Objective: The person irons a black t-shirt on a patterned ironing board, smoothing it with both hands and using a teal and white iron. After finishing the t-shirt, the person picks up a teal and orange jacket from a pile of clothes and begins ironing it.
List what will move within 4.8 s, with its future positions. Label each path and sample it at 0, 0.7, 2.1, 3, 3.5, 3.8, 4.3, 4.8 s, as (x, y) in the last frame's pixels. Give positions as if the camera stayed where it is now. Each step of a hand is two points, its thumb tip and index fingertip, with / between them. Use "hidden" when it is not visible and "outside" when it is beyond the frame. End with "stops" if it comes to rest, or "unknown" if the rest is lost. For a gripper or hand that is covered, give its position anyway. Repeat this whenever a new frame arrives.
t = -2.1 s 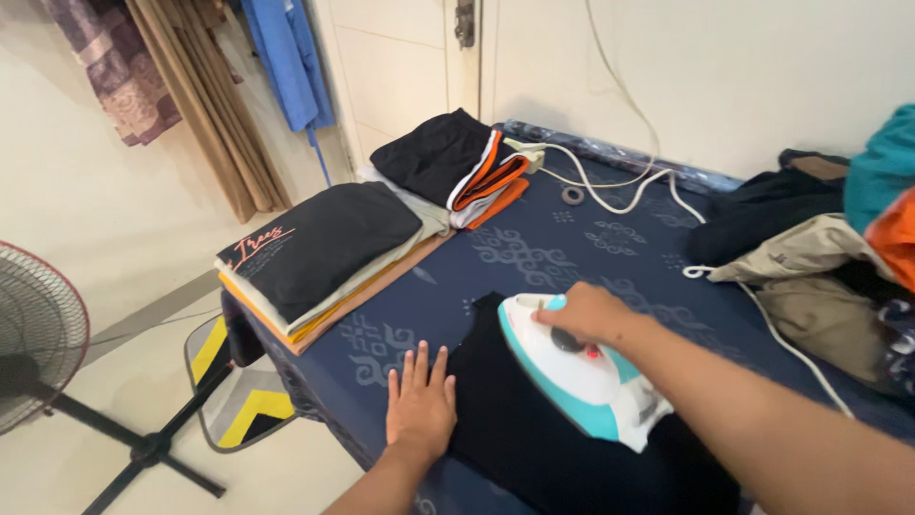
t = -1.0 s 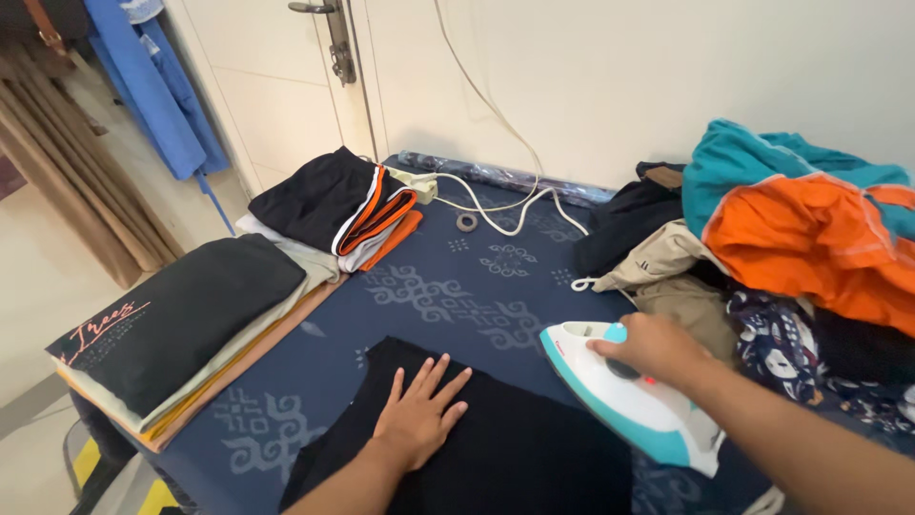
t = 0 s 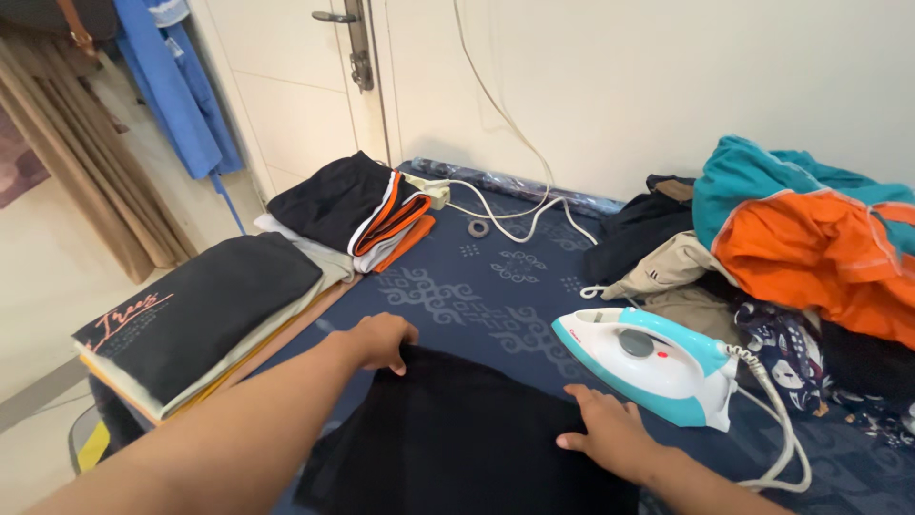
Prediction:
black t-shirt: (472, 436) (498, 356) (473, 426) (459, 419) (456, 419) (462, 423) (471, 419) (470, 419)
left hand: (400, 373)/(408, 350) (360, 292)/(369, 264) (377, 361)/(359, 364) (361, 334)/(353, 348) (392, 306)/(396, 298) (382, 310)/(386, 303) (362, 347)/(351, 356) (345, 368)/(333, 365)
right hand: (562, 442)/(565, 390) (597, 336)/(602, 297) outside/(579, 468) outside (558, 466)/(589, 396) (562, 478)/(590, 409) (551, 484)/(590, 443) (558, 506)/(588, 459)

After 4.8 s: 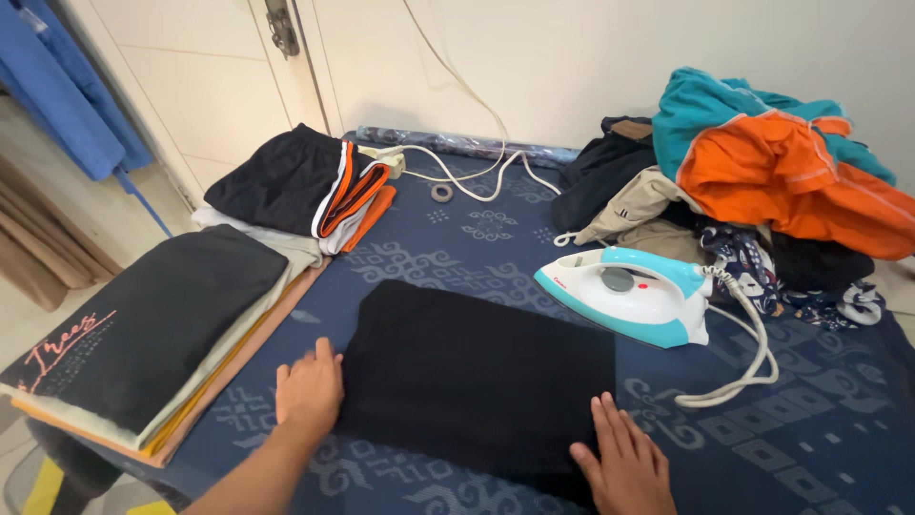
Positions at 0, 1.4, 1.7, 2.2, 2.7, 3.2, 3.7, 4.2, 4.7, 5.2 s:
teal and white iron: (629, 295) (629, 295) (629, 295) (627, 297) (652, 306) (595, 418) (479, 430) (460, 431) (591, 419) (582, 334)
black t-shirt: (478, 383) (506, 389) (528, 405) (528, 405) (528, 405) (487, 377) (491, 355) (489, 379) stops
left hand: (341, 356)/(327, 355) (619, 512)/(622, 503) outside/(646, 502) outside/(612, 452) (456, 466)/(412, 430) (327, 387)/(314, 390) (312, 389)/(312, 391) (288, 367)/(301, 378) (442, 359)/(418, 339) (492, 392)/(465, 350)
right hand: (577, 447)/(597, 398) (618, 374)/(589, 355) (621, 384)/(573, 349) (649, 276)/(632, 243) (654, 289)/(664, 281) (610, 403)/(601, 368) (469, 418)/(475, 381) (460, 400)/(442, 376) (619, 403)/(616, 371) (596, 294)/(590, 277)

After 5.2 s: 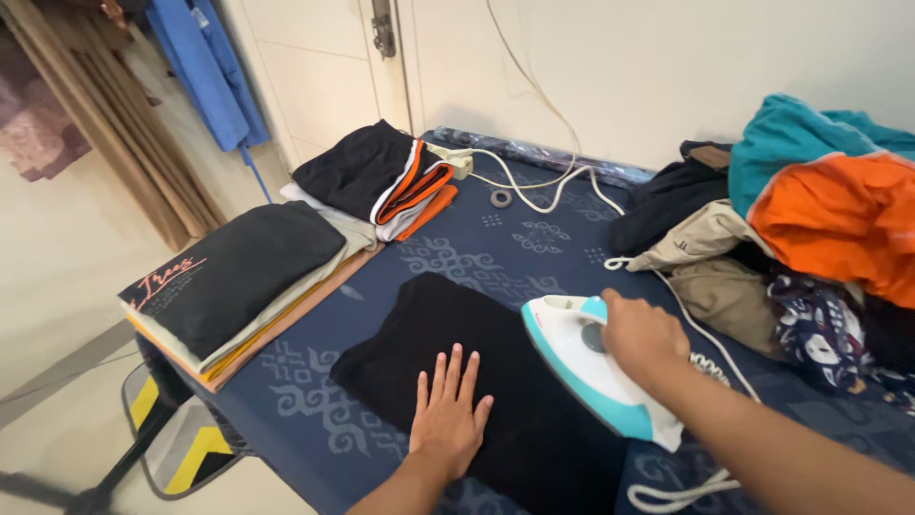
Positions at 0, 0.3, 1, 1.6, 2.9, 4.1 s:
teal and white iron: (600, 365) (606, 365) (496, 364) (474, 297) (407, 385) (616, 364)
left hand: (488, 400)/(472, 355) (487, 402)/(472, 359) (374, 389)/(348, 354) (351, 382)/(341, 356) (304, 361)/(298, 359) (513, 380)/(494, 340)
right hand: (610, 325)/(609, 307) (606, 336)/(599, 314) (504, 335)/(495, 317) (481, 267)/(482, 259) (421, 351)/(421, 342) (640, 320)/(638, 313)

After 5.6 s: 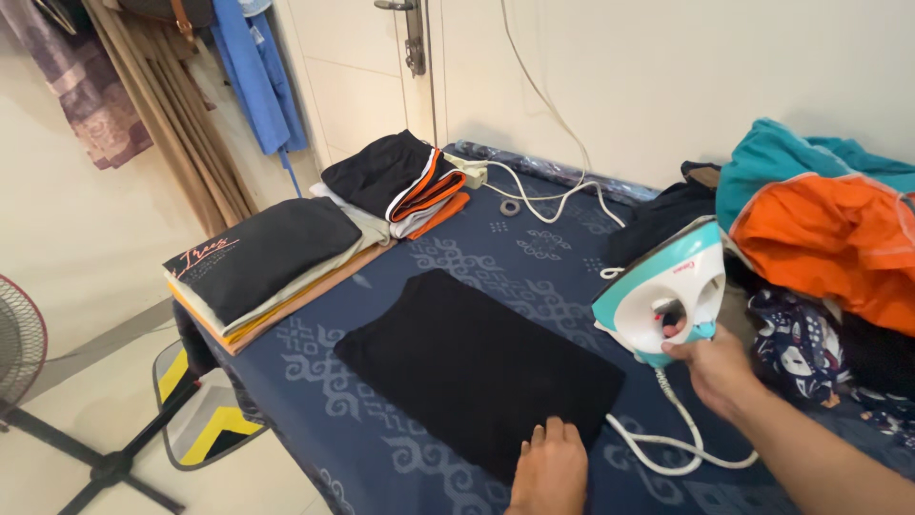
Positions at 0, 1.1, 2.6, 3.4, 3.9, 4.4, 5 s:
black t-shirt: (479, 372) (441, 380) (206, 366) (125, 359) (201, 246) (290, 214) (262, 243)
left hand: (571, 458)/(564, 439) (500, 399)/(488, 391) outside/(75, 359) outside (88, 275)/(136, 275) (217, 251)/(248, 256) (200, 274)/(198, 260)
right hand: (669, 349)/(679, 326) (498, 349)/(489, 346) (446, 271)/(389, 267) (339, 249)/(343, 267) (322, 189)/(319, 157) (364, 166)/(350, 136) (307, 215)/(315, 206)

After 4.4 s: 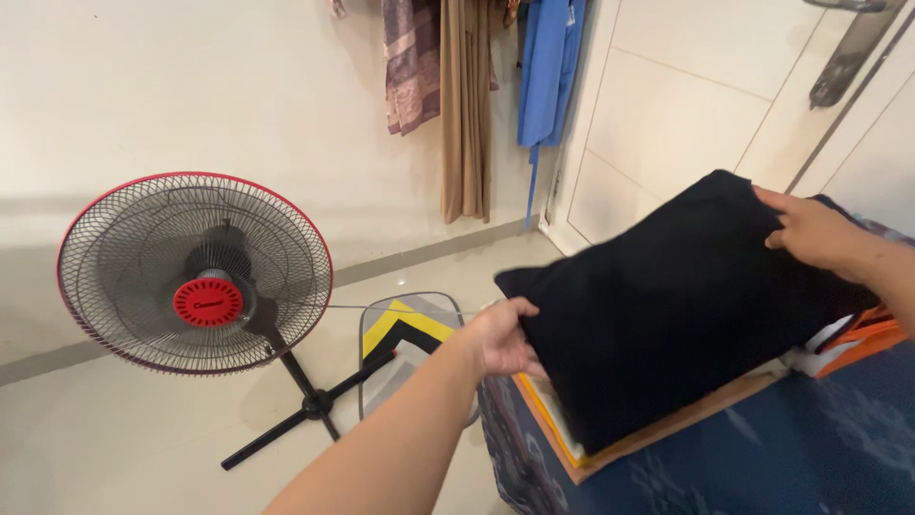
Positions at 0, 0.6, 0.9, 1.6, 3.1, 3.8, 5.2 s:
black t-shirt: (679, 308) (627, 340) (622, 346) stops
left hand: (538, 310)/(563, 322) (515, 338)/(504, 307) (492, 326)/(461, 314) (532, 320)/(502, 301) outside outside outside
right hand: (767, 243)/(752, 189) (649, 285)/(650, 269) (638, 296)/(641, 275) (659, 281)/(665, 263) outside outside outside

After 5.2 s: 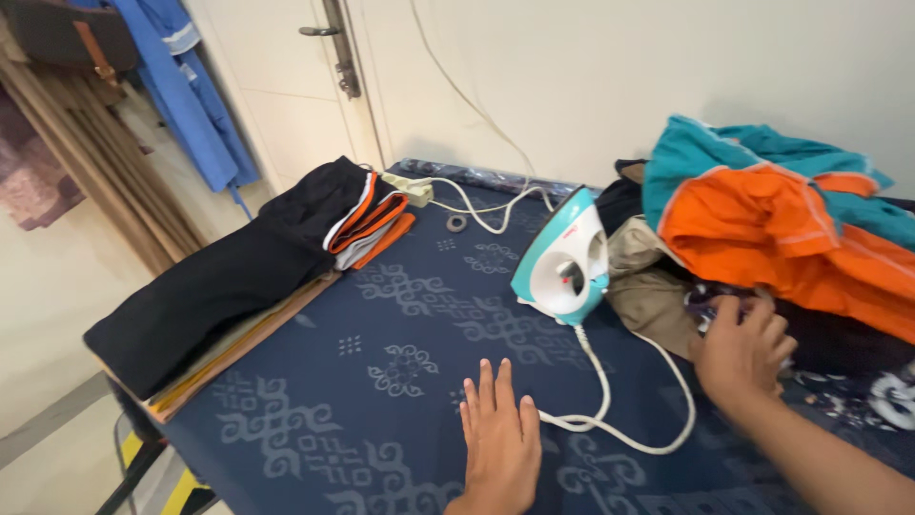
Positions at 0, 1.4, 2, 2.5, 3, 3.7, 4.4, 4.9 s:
navy animal-print garment: (743, 318) (754, 345) (749, 361) (730, 407) (730, 422) (905, 482) (860, 485) (867, 460)
teal and orange jacket: (772, 215) (772, 215) (782, 204) (784, 215) (797, 222) (797, 222) (797, 222) (777, 214)
left hand: (526, 401)/(500, 364) (708, 335)/(710, 330) (668, 392)/(670, 393) (564, 430)/(578, 429) (661, 437)/(632, 420) outside/(863, 453) (723, 397)/(727, 406) (673, 291)/(681, 299)
right hand: (697, 344)/(720, 309) (800, 329)/(769, 298) (810, 287)/(751, 260) (788, 296)/(745, 267) (720, 465)/(697, 399) (910, 431)/(895, 380) (784, 376)/(824, 400) (753, 236)/(766, 191)

